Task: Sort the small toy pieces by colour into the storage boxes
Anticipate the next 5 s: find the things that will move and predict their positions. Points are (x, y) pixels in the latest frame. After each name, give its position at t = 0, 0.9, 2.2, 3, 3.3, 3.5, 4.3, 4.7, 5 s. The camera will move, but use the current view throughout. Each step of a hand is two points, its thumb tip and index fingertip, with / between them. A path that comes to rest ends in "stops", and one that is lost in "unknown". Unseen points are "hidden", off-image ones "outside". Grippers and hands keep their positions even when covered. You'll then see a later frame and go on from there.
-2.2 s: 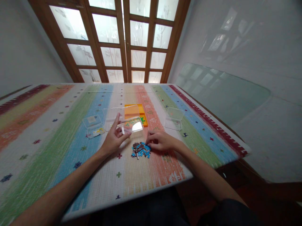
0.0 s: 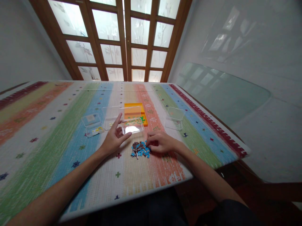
small blue toy piece: hidden hidden (145, 129) (137, 127) stops
right hand: (150, 147)/(147, 149) (149, 144)/(146, 143) (146, 130)/(145, 129) (146, 133)/(144, 134) (148, 145)/(143, 144) stops

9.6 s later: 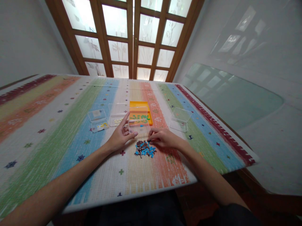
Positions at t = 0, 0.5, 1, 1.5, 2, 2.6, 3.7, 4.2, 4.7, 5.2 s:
right hand: (151, 143)/(147, 144) (151, 143)/(148, 143) (152, 143)/(149, 143) (154, 142)/(150, 140) (153, 141)/(152, 141) (139, 129)/(138, 128) (143, 129)/(140, 129) (142, 127)/(139, 128) (143, 127)/(139, 128) (151, 132)/(147, 133)

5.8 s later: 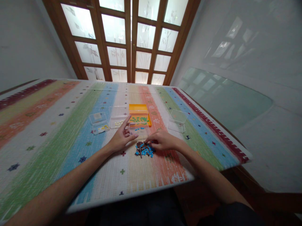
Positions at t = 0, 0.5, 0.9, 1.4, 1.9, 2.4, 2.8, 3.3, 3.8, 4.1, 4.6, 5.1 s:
small blue toy piece: hidden hidden hidden (153, 143) (151, 141) hidden hidden hidden hidden hidden (150, 135) hidden
right hand: (152, 145)/(145, 146) (150, 145)/(146, 144) (151, 144)/(149, 145) (154, 145)/(153, 143) (153, 143)/(151, 144) (154, 143)/(152, 143) (154, 143)/(152, 144) (153, 143)/(152, 146) (154, 144)/(152, 147) (154, 144)/(153, 146) (152, 136)/(150, 138) (141, 132)/(140, 134)

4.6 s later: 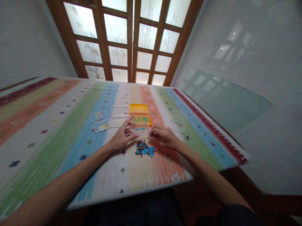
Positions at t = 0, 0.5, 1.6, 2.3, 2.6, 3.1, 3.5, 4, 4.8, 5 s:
right hand: (152, 135)/(151, 137) (141, 131)/(140, 134) (150, 145)/(148, 147) (148, 147)/(146, 148) (149, 136)/(147, 137) (148, 130)/(146, 132) (154, 142)/(152, 144) (154, 148)/(153, 149) (156, 146)/(154, 147) (155, 146)/(153, 146)

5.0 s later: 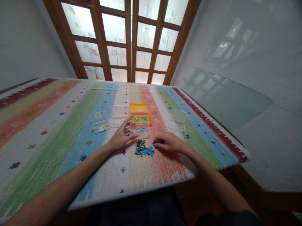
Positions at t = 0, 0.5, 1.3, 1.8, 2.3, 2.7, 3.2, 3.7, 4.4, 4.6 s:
small blue toy piece: (153, 144) (154, 142) (152, 137) (151, 134) (137, 129) hidden hidden hidden hidden hidden
right hand: (155, 145)/(153, 146) (157, 143)/(153, 143) (154, 143)/(153, 144) (152, 134)/(150, 135) (139, 128)/(137, 130) (137, 129)/(133, 131) (138, 128)/(136, 130) (137, 130)/(134, 133) stops

